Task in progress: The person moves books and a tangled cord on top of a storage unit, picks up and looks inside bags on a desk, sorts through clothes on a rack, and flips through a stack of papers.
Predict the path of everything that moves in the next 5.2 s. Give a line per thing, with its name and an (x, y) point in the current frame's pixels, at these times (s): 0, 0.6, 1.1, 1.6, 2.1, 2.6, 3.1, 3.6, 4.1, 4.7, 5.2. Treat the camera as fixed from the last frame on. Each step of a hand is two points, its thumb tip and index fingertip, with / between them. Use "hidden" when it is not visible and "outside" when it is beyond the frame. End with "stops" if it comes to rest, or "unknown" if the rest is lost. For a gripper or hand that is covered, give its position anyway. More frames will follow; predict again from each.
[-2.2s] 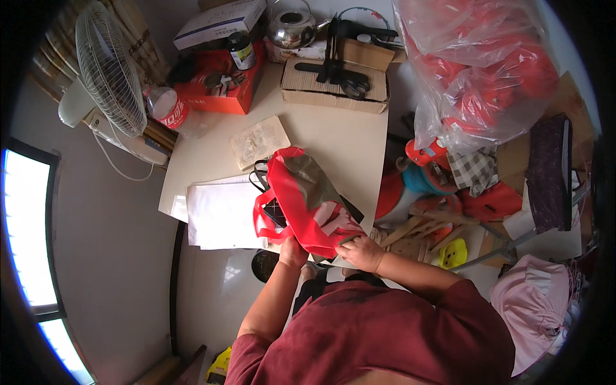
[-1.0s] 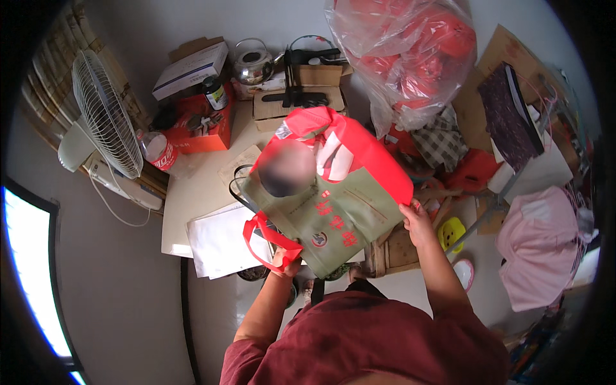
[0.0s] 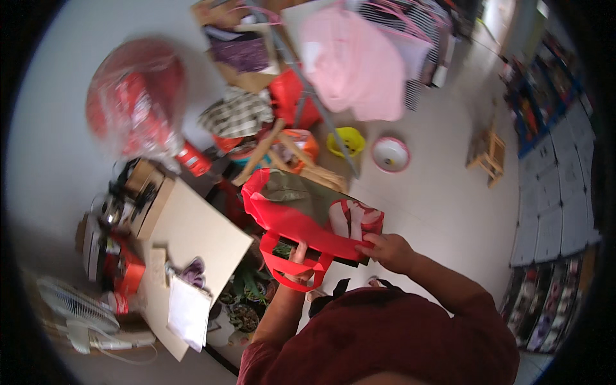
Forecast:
bunch of red and green tote bags: (308, 219) (435, 180) (489, 147) (525, 131) (523, 96) (522, 70) (498, 45) (492, 43) (478, 35) (475, 27) (464, 17)
left hand: (297, 237)/(307, 225) (415, 196)/(420, 192) (472, 158)/(474, 161) (454, 146)/(449, 151) (427, 117)/(423, 119) (470, 82)/(465, 85) (488, 48)/(491, 53) (487, 48)/(487, 49) (473, 37)/(472, 38) (470, 30)/(470, 32) (452, 25)/(451, 29)
right hand: (374, 255)/(362, 247) (468, 216)/(459, 217) (501, 186)/(495, 186) (532, 161)/(529, 160) (532, 120)/(531, 120) (526, 89)/(526, 89) (507, 64)/(506, 65) (508, 62)/(504, 64) (486, 46)/(485, 47) (482, 35)/(481, 36) (471, 24)/(470, 25)

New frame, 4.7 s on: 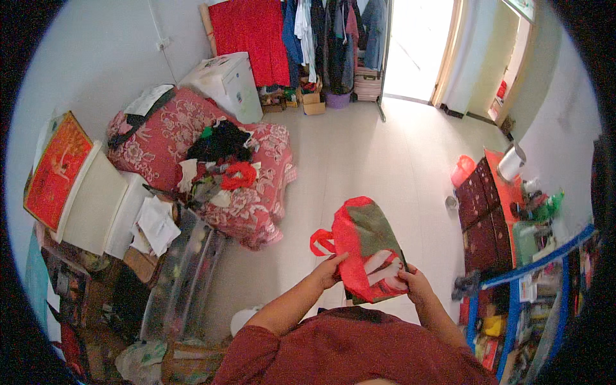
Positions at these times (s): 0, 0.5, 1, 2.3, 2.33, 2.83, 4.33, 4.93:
bunch of red and green tote bags: (368, 250) (337, 168) (333, 128) (310, 100) (312, 97) (319, 100) (306, 86) (306, 86)
small red packet: hidden hidden hidden hidden hidden hidden (338, 90) (381, 113)
left hand: (347, 255)/(350, 252) (294, 213)/(297, 217) (280, 181)/(279, 184) (295, 155)/(293, 162) (296, 152)/(296, 159) (325, 125)/(323, 131) (272, 136)/(270, 143) (307, 117)/(306, 121)
right hand: (400, 273)/(396, 266) (365, 168)/(362, 167) (350, 122)/(350, 121) (316, 90)/(317, 89) (319, 88)/(320, 86) (330, 92)/(326, 90) (337, 91)/(338, 93) (381, 111)/(381, 116)

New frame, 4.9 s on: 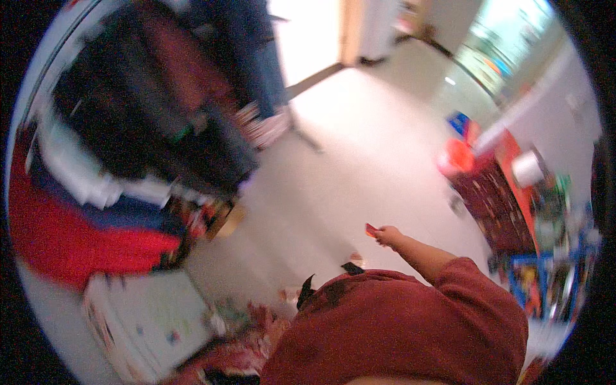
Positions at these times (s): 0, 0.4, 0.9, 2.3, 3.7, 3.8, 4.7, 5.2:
small red packet: (372, 231) (439, 220) (454, 202) hidden hidden hidden hidden hidden
dark gray garment on hanger: hidden hidden hidden hidden (119, 75) (119, 75) (102, 75) (102, 62)
blue jeans on pale hanger: hidden hidden hidden hidden (211, 90) (211, 90) (151, 21) (175, 5)
maroon top on hanger: (183, 63) (183, 63) (183, 63) (183, 63) (183, 63) (183, 63) (192, 61) (227, 37)
black jacket on hanger: (116, 67) (116, 67) (116, 67) (116, 67) (116, 67) (116, 67) (187, 28) (215, 0)
left hand: (283, 316)/(280, 312) (308, 273)/(304, 269) (317, 231)/(314, 228) (388, 220)/(379, 220) (276, 215)/(271, 214) (246, 206)/(241, 205) (110, 62)/(103, 58) (108, 50)/(100, 51)
right hand: (372, 232)/(373, 234) (439, 218)/(439, 226) (453, 204)/(452, 207) (454, 188)/(454, 184) (208, 2)/(207, 4) outside (144, 9)/outside outside

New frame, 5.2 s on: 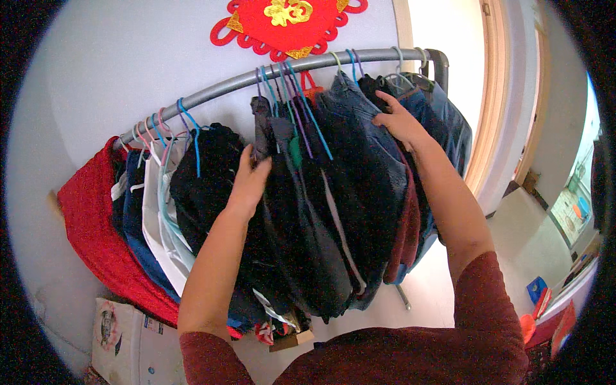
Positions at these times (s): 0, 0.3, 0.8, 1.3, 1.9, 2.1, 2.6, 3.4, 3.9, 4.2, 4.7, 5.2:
plain black shorts on blue hanger: (354, 207) (354, 207) (357, 211) (390, 211) (380, 215) (377, 219) (394, 215) (378, 190) (378, 190) (378, 190) (364, 204) (407, 211)
dark gray garment on hanger: (267, 183) (273, 200) (247, 203) (247, 190) stops
gray top with green collar: (313, 221) (313, 221) (313, 221) (315, 235) (300, 228) (291, 228) (268, 222) (300, 232) (271, 228) (273, 227) (283, 235) (288, 239)
navy shirt with white stripe: (334, 212) (334, 212) (334, 212) (330, 230) (315, 219) (319, 218) (302, 217) (353, 203) (390, 204) (340, 212) (350, 214) (350, 214)
blue jeans on pale hanger: (377, 159) (389, 138) stops
maroon top on hanger: (406, 217) (402, 208) (422, 223) stops
black jacket on hanger: (416, 173) (420, 177) (412, 209) stops
left hand: (275, 165)/(258, 147) (284, 168)/(260, 138) (237, 174)/(233, 150) (313, 211)/(300, 177) (316, 234)/(306, 234) (314, 236)/(307, 235) (291, 239)/(287, 236) (310, 253)/(320, 244) (276, 255)/(284, 246) (281, 260)/(288, 252) (265, 273)/(271, 264) (273, 261)/(272, 239)
right hand: (378, 122)/(378, 97) (374, 109)/(377, 87) (342, 139)/(336, 126) (372, 136)/(364, 121) (397, 186)/(402, 173) (408, 205)/(414, 196) (433, 192)/(440, 196) (362, 238)/(368, 226) (417, 222)/(421, 217) (346, 256)/(352, 251) (350, 135)/(359, 139) (484, 103)/(487, 97)

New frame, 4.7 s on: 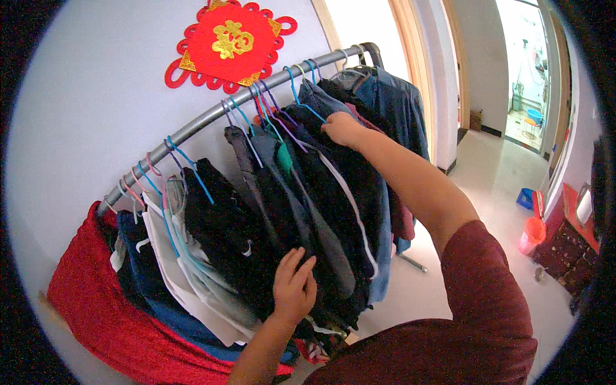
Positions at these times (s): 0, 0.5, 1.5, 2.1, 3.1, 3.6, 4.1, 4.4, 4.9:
plain black shorts on blue hanger: (356, 183) (398, 162) (520, 166) (505, 200) (479, 297) (396, 292) (293, 214) (288, 238) (297, 178)
dark gray garment on hanger: (265, 197) (265, 197) (265, 197) (265, 197) (304, 196) (266, 137) stops
gray top with green collar: (316, 221) (320, 223) (332, 216) (332, 216) (358, 179) (334, 184) stops
navy shirt with white stripe: (344, 197) (344, 197) (344, 197) (344, 197) (378, 156) (356, 152) stops
black shorts with white drawstring: (239, 245) (239, 245) (239, 245) (239, 245) (239, 245) (233, 244) (224, 259) (225, 260) (253, 250)
black garment on purple hanger: hidden hidden hidden hidden (229, 221) (216, 234) (196, 249) (188, 253) (203, 236)
left hand: (310, 271)/(313, 257) (313, 254)/(305, 233) (415, 204)/(405, 196) (393, 264)/(390, 249) (343, 133)/(308, 125) (274, 232)/(259, 226) (239, 280)/(218, 268) (211, 285)/(208, 282) (260, 269)/(255, 259)
right hand: (325, 129)/(332, 131) (421, 61)/(421, 58) unknown

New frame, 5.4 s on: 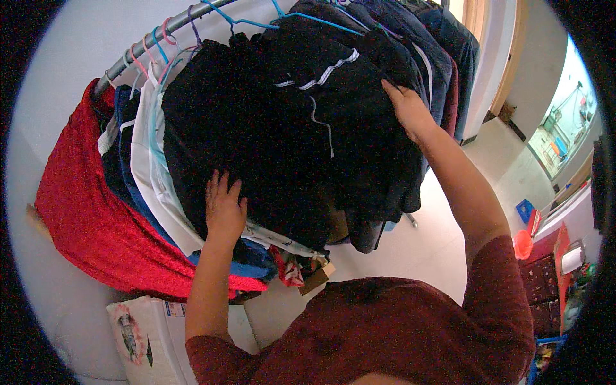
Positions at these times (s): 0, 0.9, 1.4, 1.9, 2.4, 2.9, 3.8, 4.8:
black shorts with white drawstring: (337, 125) (326, 129) (346, 121) (344, 120) (339, 120) (152, 146) (196, 178) (196, 178)
black garment on purple hanger: (226, 140) (268, 132) (281, 132) (280, 129) (279, 135) (231, 137) (263, 154) (263, 154)
pale palm-print T-shirt: (166, 144) (209, 156) (202, 168) (199, 169) (198, 158) (192, 140) (206, 143) (260, 242)
white shirt on pink hanger: (154, 159) (174, 174) (156, 181) (154, 181) (167, 177) (182, 157) (197, 142) (214, 134)
left hand: (242, 199)/(238, 182) (233, 179)/(205, 154) (206, 189)/(180, 165) (207, 188)/(182, 165) (223, 184)/(209, 165) (267, 214)/(273, 195) (218, 168)/(195, 148) (194, 199)/(176, 181)
right hand: (386, 84)/(384, 90) (336, 102)/(341, 102) (365, 82)/(369, 75) (364, 82)/(366, 75) (360, 89)/(365, 90) (229, 62)/(237, 47) (183, 84)/(193, 42) (220, 94)/(222, 85)

